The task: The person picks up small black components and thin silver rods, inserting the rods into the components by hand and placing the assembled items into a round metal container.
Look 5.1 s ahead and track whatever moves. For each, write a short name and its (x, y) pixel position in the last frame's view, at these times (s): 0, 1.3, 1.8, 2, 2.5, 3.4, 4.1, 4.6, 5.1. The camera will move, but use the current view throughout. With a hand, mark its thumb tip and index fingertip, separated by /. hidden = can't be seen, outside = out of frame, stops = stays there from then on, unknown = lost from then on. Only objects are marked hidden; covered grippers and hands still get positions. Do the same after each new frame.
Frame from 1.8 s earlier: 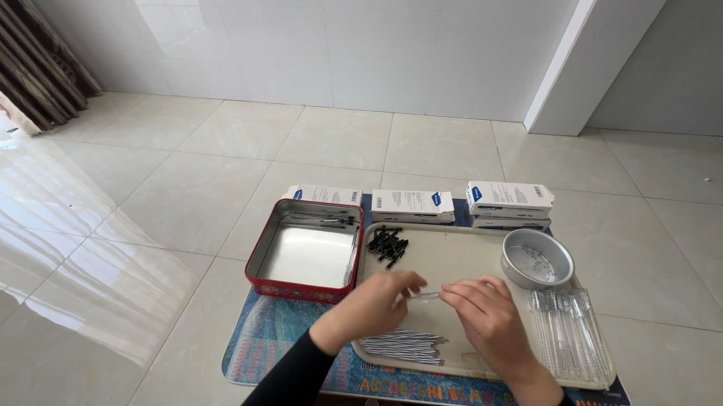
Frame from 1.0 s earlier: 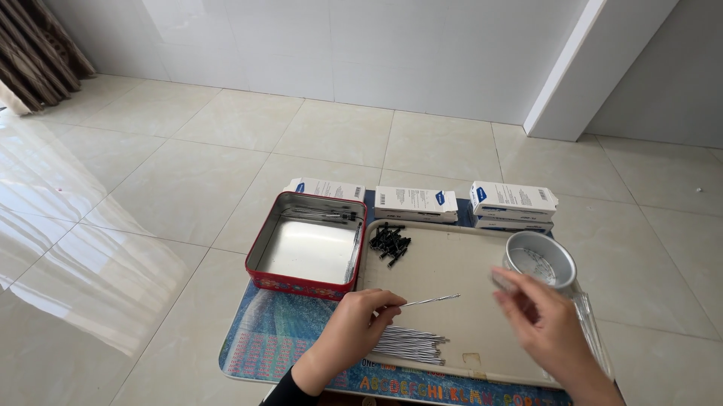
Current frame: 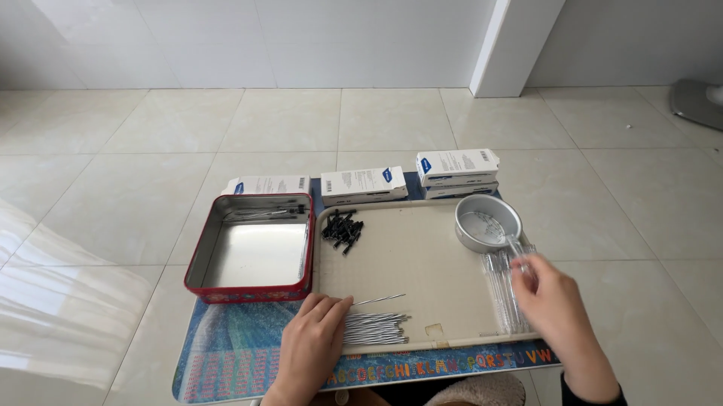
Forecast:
left hand: (342, 312)/(349, 299) (342, 314)/(347, 303) (339, 322)/(353, 318) (343, 322)/(353, 319) (291, 237)/(297, 226) (286, 232)/(297, 224) (382, 285)/(383, 277) (385, 284)/(388, 275) (387, 283)/(386, 279)
right hand: (517, 276)/(508, 273) (532, 246)/(516, 248) (508, 286)/(519, 304) (507, 284)/(520, 299) (442, 296)/(442, 285) (424, 297)/(424, 295) (408, 291)/(404, 274) (410, 286)/(406, 272) (410, 285)/(407, 273)

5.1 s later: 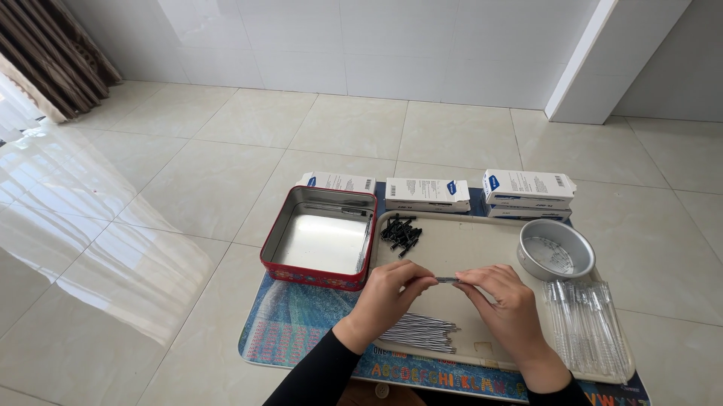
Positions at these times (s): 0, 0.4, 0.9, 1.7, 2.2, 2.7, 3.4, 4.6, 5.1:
clear pen barrel: (463, 282) (470, 277) (471, 273) (470, 286) (510, 291) (545, 286) (582, 262) hidden hidden
black pen plunger: (444, 280) (426, 269) hidden hidden hidden hidden hidden hidden hidden
thin silver refill rod: hidden hidden hidden (436, 302) (435, 300) (478, 284) (419, 307) (402, 294) (402, 294)
left hand: (434, 282)/(433, 279) (413, 261)/(401, 280) (391, 241)/(395, 249) (415, 316)/(422, 315) (405, 309)/(413, 298) (394, 300)/(401, 298) (397, 312)/(394, 313) (335, 233)/(356, 220) (346, 219)/(351, 224)
right hand: (455, 290)/(455, 277) (458, 286)/(459, 273) (463, 283)/(465, 273) (478, 287)/(454, 286) (500, 304)/(491, 279) (514, 291)/(511, 300) (552, 263)/(583, 288) (563, 297)/(570, 300) (480, 300)/(481, 296)

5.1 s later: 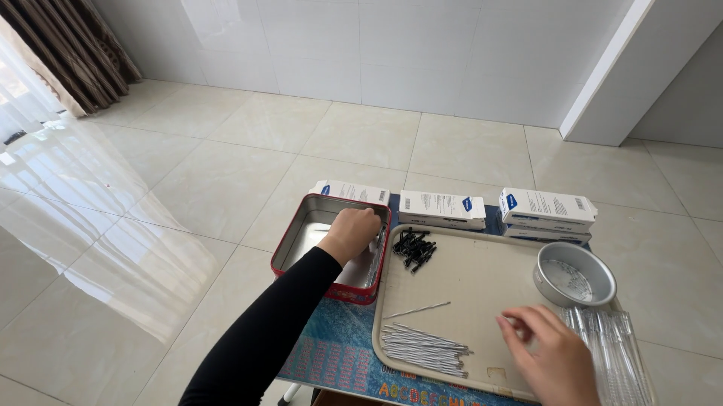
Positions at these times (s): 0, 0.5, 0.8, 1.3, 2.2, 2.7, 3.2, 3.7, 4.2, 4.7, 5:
clear pen barrel: hidden hidden (370, 248) (463, 305) (475, 306) (473, 297) (470, 299) (479, 296) (500, 319) (521, 319) (573, 278)
black pen plunger: hidden hidden hidden (444, 302) (446, 303) (396, 258) hidden hidden hidden hidden hidden
thin silver refill rod: hidden hidden hidden hidden hidden (436, 290) (433, 291) (439, 306) (448, 314) (456, 316) (438, 302)
left hand: (361, 231)/(366, 236) (357, 222)/(368, 222) (386, 241)/(388, 236) (442, 306)/(439, 302) (434, 304)/(435, 305) (383, 256)/(376, 279) (390, 251)/(397, 255) (414, 318)/(423, 319) (415, 317)/(425, 313) (423, 318)/(433, 315) (408, 308)/(418, 303)
right hand: (502, 327)/(503, 322) (427, 315)/(428, 317) (425, 325)/(421, 307) (453, 308)/(449, 295) (462, 313)/(457, 294) (469, 304)/(467, 288) (466, 308)/(463, 289) (496, 307)/(471, 291) (472, 332)/(466, 304) (486, 315)/(479, 330) (545, 282)/(542, 283)

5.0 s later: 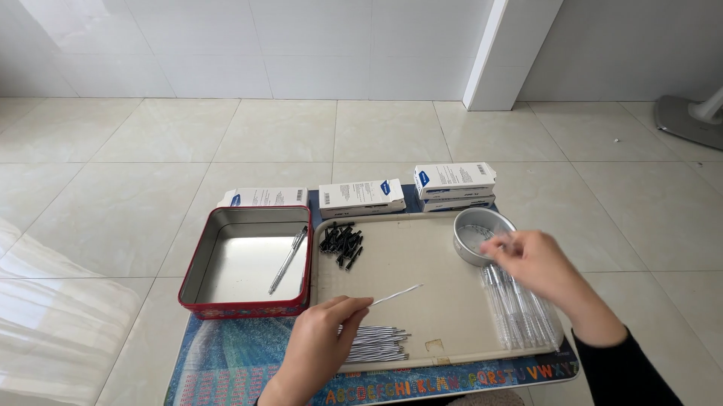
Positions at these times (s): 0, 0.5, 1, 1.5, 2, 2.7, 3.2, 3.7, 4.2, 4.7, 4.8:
clear pen barrel: (505, 241) (541, 274) (529, 270) hidden hidden hidden hidden hidden hidden hidden hidden
clear pen barrel: (288, 261) (288, 261) (288, 261) (288, 261) (297, 251) (407, 286) (408, 279) (410, 282) (412, 281) (407, 276) (408, 273)
black pen plunger: (299, 238) (299, 238) (299, 238) (299, 238) (305, 236) (390, 267) (385, 277) (387, 280) (388, 280) (374, 275) (364, 273)
left hand: (363, 311)/(372, 302) (347, 314)/(355, 304) (332, 334)/(348, 318) (321, 352)/(348, 320) (287, 264)/(285, 263) (413, 296)/(418, 285) (368, 280)/(373, 271) (372, 285)/(376, 270) (376, 288)/(378, 273) (360, 274)/(362, 284) (342, 269)/(345, 285)
right hand: (483, 251)/(481, 252) (533, 281)/(542, 283) (526, 275)/(538, 290) (513, 262)/(533, 287) (456, 273)/(467, 280) (403, 284)/(395, 265) (399, 285)/(388, 272) (399, 291)/(391, 273) (401, 292)/(392, 273) (399, 287)/(392, 273) (401, 285)/(395, 269)

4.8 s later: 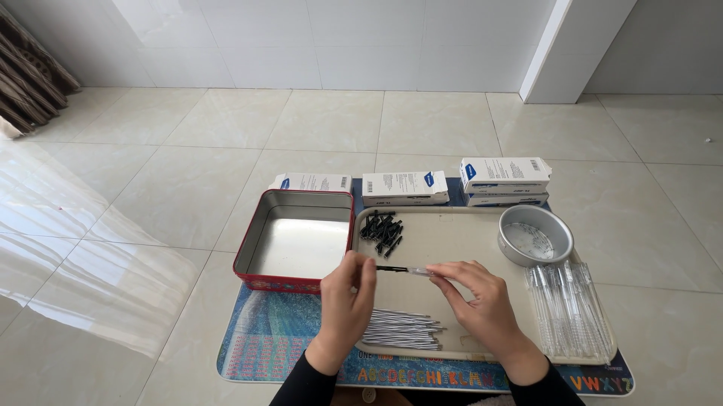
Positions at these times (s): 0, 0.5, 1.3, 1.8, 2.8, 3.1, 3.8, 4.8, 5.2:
clear pen barrel: (435, 273) (440, 275) (449, 258) (565, 260) hidden hidden hidden hidden hidden
thin silver refill rod: hidden hidden (410, 274) (402, 308) hidden hidden hidden hidden hidden
left hand: (371, 263)/(372, 279) (365, 244)/(376, 246) (380, 289)/(391, 294) (370, 306)/(375, 308) (356, 308)/(366, 298) (354, 304)/(364, 295) (389, 330)/(386, 306) stops
right hand: (430, 285)/(424, 268) (438, 287)/(431, 272) (465, 256)/(444, 250) (563, 273)/(557, 261) (531, 285)/(532, 284) (458, 312)/(458, 303) (448, 314)/(446, 317) stops

